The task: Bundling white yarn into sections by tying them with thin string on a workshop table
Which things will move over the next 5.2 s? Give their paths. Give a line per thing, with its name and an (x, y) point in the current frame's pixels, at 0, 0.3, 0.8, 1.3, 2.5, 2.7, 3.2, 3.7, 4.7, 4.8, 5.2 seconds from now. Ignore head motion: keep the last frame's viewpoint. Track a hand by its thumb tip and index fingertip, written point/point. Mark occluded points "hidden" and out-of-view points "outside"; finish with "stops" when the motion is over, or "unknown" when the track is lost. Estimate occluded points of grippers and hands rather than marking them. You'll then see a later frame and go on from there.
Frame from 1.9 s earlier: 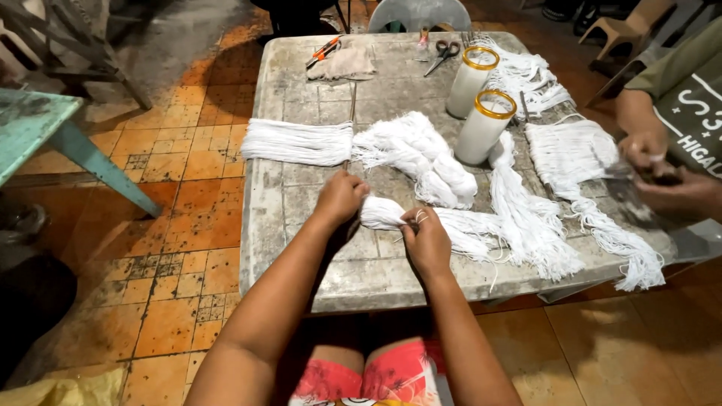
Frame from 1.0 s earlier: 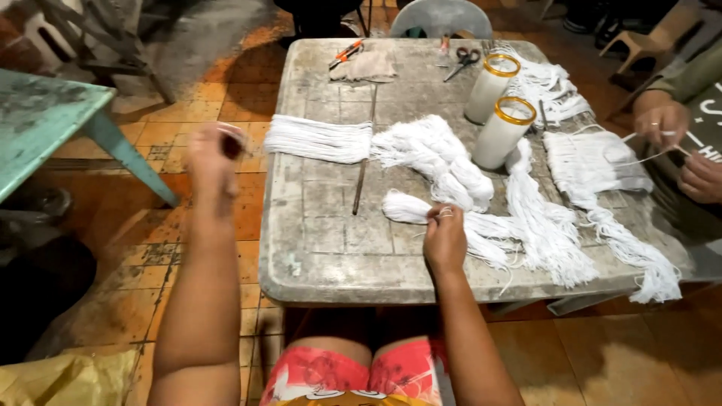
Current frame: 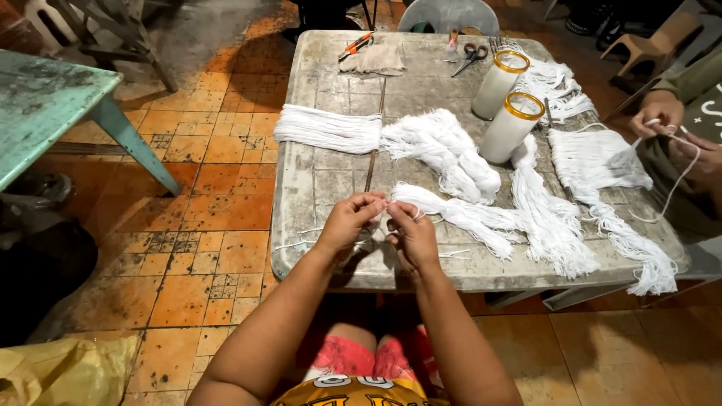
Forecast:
thin white yarn strands: (387, 206) (437, 221) (431, 225) (425, 229) (384, 236) (383, 237) (408, 234) (386, 215) (380, 198) (380, 199) (385, 202)
left hand: (383, 203)/(383, 203) (263, 162)/(267, 165) (362, 141)/(362, 141) (414, 235)/(422, 234) (314, 242)/(307, 239) (319, 247)/(314, 245) (314, 240)/(308, 237) (379, 209)/(388, 199) (374, 191)/(371, 188) (374, 192)/(369, 189) (382, 207)/(380, 202)
right hand: (391, 207)/(392, 206) (544, 212)/(542, 208) (497, 265)/(491, 257) (431, 222)/(431, 220) (442, 222)/(443, 225) (442, 223)/(442, 226) (474, 215)/(468, 213) (375, 214)/(376, 212) (380, 200)/(382, 200) stops

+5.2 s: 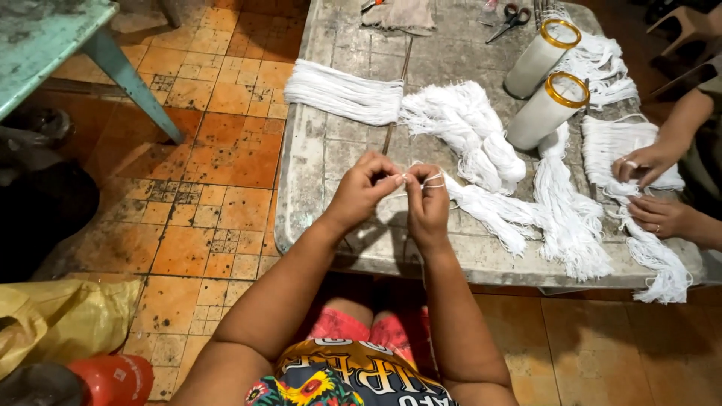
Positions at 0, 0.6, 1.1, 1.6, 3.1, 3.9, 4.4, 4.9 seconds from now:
thin white yarn strands: (407, 177) (411, 180) (422, 192) (442, 193) (403, 195) (455, 186) (396, 158) (395, 169)
small folded white yarn bundle: (482, 206) (482, 206) (482, 206) (482, 206) (482, 206) (501, 206) (482, 207) (482, 207)
left hand: (403, 182)/(402, 177) (403, 178)/(402, 171) (408, 207)/(417, 190) (396, 206)/(397, 204) (284, 192)/(273, 182) (421, 198)/(414, 193) (377, 160)/(371, 156) (377, 165)/(372, 170)
right hand: (407, 173)/(407, 173) (430, 171)/(422, 171) (403, 190)/(423, 149) (528, 151)/(530, 126) (408, 194)/(412, 175) (472, 126)/(474, 111) (397, 181)/(398, 174) (411, 164)/(402, 151)

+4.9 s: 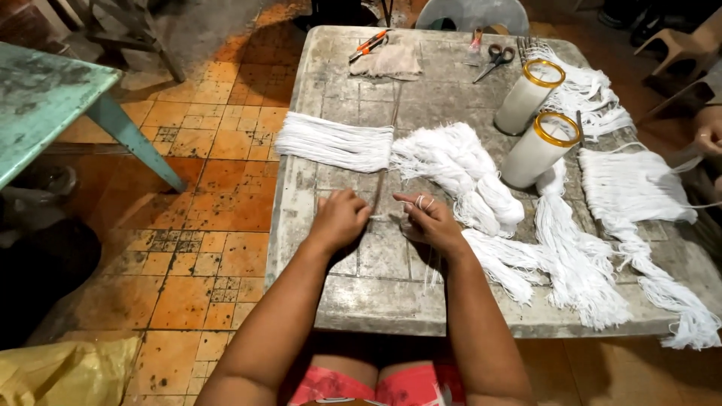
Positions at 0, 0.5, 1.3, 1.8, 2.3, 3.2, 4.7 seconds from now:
thin white yarn strands: (389, 214) (397, 205) (371, 215) (367, 214) (373, 212) (415, 201) (414, 194)
left hand: (371, 211)/(367, 215) (395, 207)/(394, 196) (306, 239)/(308, 237) (300, 234)/(299, 229) (313, 239)/(307, 237) (411, 201)/(413, 186) (409, 194)/(407, 188)
right hand: (404, 209)/(395, 197) (391, 209)/(391, 199) (432, 185)/(438, 189) (434, 183)/(438, 188) (430, 184)/(434, 188) (404, 198)/(404, 196) (407, 194)/(412, 190)

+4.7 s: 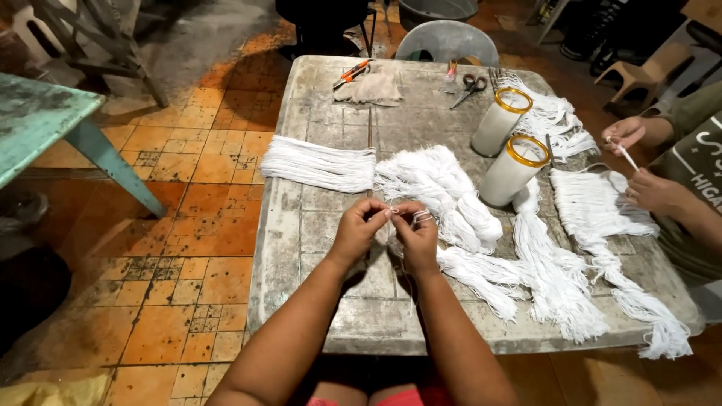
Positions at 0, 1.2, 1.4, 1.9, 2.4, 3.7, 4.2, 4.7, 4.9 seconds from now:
thin white yarn strands: (396, 212) (462, 223) (475, 206) (434, 234) (432, 236) (415, 221) (389, 232) (384, 249) (393, 252)
left hand: (391, 211)/(390, 206) (402, 232)/(400, 229) (392, 227)/(389, 224) (404, 221)/(396, 224) (403, 239)/(402, 234) (370, 192)/(378, 200) (316, 203)/(308, 198) (293, 219)/(289, 213) (274, 226)/(274, 215)
right hand: (390, 212)/(395, 208) (593, 189)/(566, 199) (462, 205)/(465, 197) (409, 252)/(420, 222) (408, 252)/(420, 218) (410, 243)/(423, 212) (373, 239)/(371, 218) (402, 241)/(402, 243) (422, 230)/(420, 235)

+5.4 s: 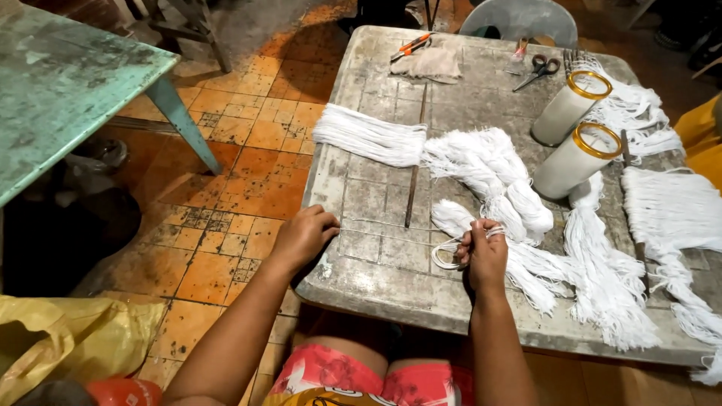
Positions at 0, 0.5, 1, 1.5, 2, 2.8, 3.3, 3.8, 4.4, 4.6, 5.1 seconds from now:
thin white yarn strands: (434, 242) (439, 240) (459, 236) (439, 192) (438, 195) (434, 188) (440, 193) (442, 192) (445, 204) (441, 206) (558, 213)
left hand: (338, 233)/(335, 230) (357, 220)/(350, 216) (340, 202)/(333, 197) (430, 176)/(437, 173) (436, 197)/(434, 191) (427, 183)/(424, 176) (429, 194)/(428, 189) (434, 192)/(432, 186) (436, 191)/(435, 186) (437, 189)/(439, 182) (438, 207)/(438, 206)
right hand: (479, 221)/(477, 223) (478, 220)/(476, 222) (497, 218)/(489, 216) (426, 194)/(425, 189) (432, 191)/(434, 191) (430, 189)/(434, 188) (439, 188)/(438, 188) (438, 189)/(440, 188) (463, 186)/(455, 182) (427, 221)/(424, 229) (699, 185)/(716, 161)

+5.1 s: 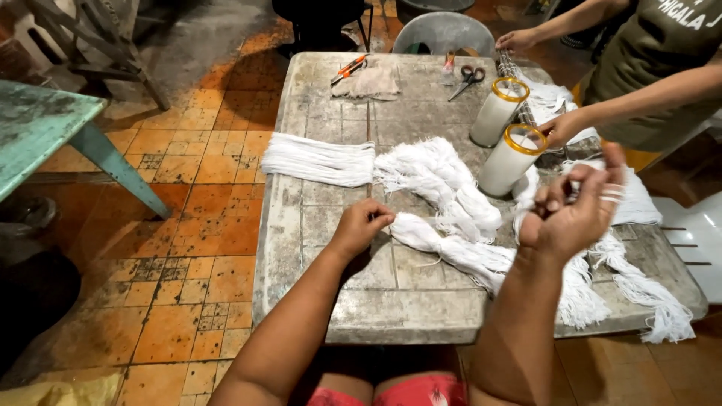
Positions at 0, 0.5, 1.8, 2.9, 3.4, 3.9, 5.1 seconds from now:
thin white yarn strands: (496, 209) (438, 210) (405, 214) (370, 232) (356, 221) (347, 223) (364, 220)
small folded white yarn bundle: (453, 250) (471, 255) (472, 259) (458, 253) stops
left hand: (392, 218)/(392, 217) (391, 219)/(389, 216) (359, 187)/(358, 188) (355, 241)/(354, 249) (282, 236)/(280, 233) (270, 240)/(271, 236) (292, 242)/(285, 234)
right hand: (601, 169)/(609, 148) (424, 217)/(424, 213) (404, 225)/(414, 202) (387, 214)/(380, 223) (418, 201)/(414, 200) (418, 201)/(414, 199) (437, 198)/(434, 201)

